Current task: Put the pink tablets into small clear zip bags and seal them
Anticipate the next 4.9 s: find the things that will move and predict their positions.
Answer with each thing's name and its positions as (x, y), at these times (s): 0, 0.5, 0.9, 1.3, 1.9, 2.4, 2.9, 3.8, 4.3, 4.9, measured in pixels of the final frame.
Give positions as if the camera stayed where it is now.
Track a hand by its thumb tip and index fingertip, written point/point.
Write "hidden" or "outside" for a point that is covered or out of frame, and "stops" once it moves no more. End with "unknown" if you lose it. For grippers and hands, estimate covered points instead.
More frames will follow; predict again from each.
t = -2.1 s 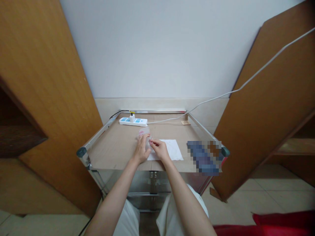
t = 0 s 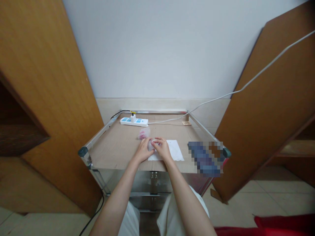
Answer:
right hand: (153, 142)/(153, 143) (158, 145)/(156, 144) (157, 140)/(157, 140) (153, 142)/(152, 143) (160, 143)/(160, 144) (159, 142)/(160, 144) (154, 140)/(152, 141) (160, 142)/(160, 143) (154, 140)/(153, 141) (162, 142)/(161, 138)

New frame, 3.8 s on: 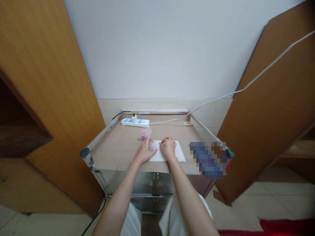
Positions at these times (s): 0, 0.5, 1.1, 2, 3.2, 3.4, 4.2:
right hand: (162, 143)/(162, 143) (155, 141)/(155, 142) (163, 143)/(162, 139) (159, 139)/(159, 139) (164, 143)/(162, 143) (162, 139)/(162, 139) (159, 144)/(159, 136)

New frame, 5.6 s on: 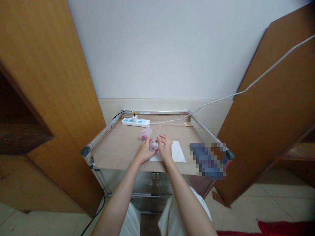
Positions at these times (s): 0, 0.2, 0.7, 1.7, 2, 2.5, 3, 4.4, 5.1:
left hand: (156, 150)/(154, 140) (156, 149)/(153, 140) (155, 146)/(149, 137) (151, 141)/(150, 141) (151, 141)/(150, 142) (151, 141)/(151, 142) (150, 141)/(150, 143) (153, 144)/(154, 143) (153, 144)/(153, 145)

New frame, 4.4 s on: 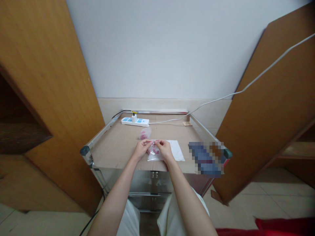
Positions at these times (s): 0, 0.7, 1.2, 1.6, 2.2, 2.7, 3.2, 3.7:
small clear zip bag: (154, 150) (155, 151) (155, 150) (155, 149) (154, 148) (154, 145) (152, 144) (153, 140)
left hand: (152, 143)/(153, 143) (152, 143)/(153, 144) (152, 143)/(152, 143) (151, 141)/(151, 142) (149, 140)/(150, 141) (151, 141)/(150, 139) (148, 139)/(149, 140) (156, 149)/(151, 137)
right hand: (155, 142)/(154, 143) (154, 142)/(153, 144) (156, 141)/(155, 142) (158, 140)/(157, 143) (159, 140)/(156, 141) (161, 137)/(158, 138) (159, 138)/(155, 140) (159, 137)/(157, 134)

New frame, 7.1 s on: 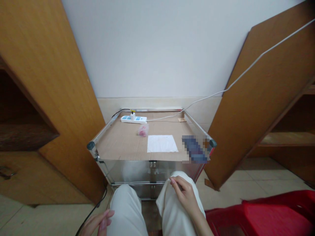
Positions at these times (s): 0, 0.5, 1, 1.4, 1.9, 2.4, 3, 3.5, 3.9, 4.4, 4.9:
small clear zip bag: hidden hidden hidden hidden hidden hidden (144, 126) (152, 129) (153, 133) (153, 137) (153, 138)
right hand: (174, 181)/(170, 182) (174, 182)/(170, 183) (174, 182)/(170, 183) (174, 182)/(170, 182) (174, 180)/(170, 181) (175, 178)/(171, 179) (175, 176)/(171, 179) (164, 134)/(164, 133) (160, 130)/(158, 132) (157, 136)/(157, 134) (155, 138)/(154, 137)

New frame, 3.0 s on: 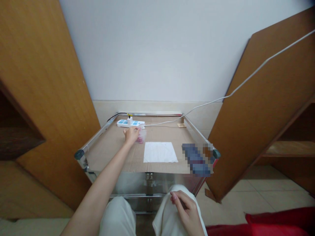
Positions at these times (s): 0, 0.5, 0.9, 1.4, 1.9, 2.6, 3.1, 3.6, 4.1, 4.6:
small clear zip bag: (141, 132) (149, 138) (150, 142) (150, 146) (150, 148) (151, 148) (152, 147) (152, 148) (151, 147) (152, 143)
left hand: (140, 129)/(139, 130) (147, 142)/(148, 141) (146, 146)/(148, 146) (145, 148)/(148, 146) (151, 146)/(151, 148) (150, 147)/(151, 149) stops
right hand: (175, 197)/(171, 200) (163, 144)/(163, 143) (158, 138)/(157, 140) (154, 145)/(155, 143) (153, 147)/(152, 145) (153, 147)/(150, 146) (154, 148)/(152, 144) (155, 149)/(152, 147) (153, 148)/(149, 147) (156, 142)/(155, 143)

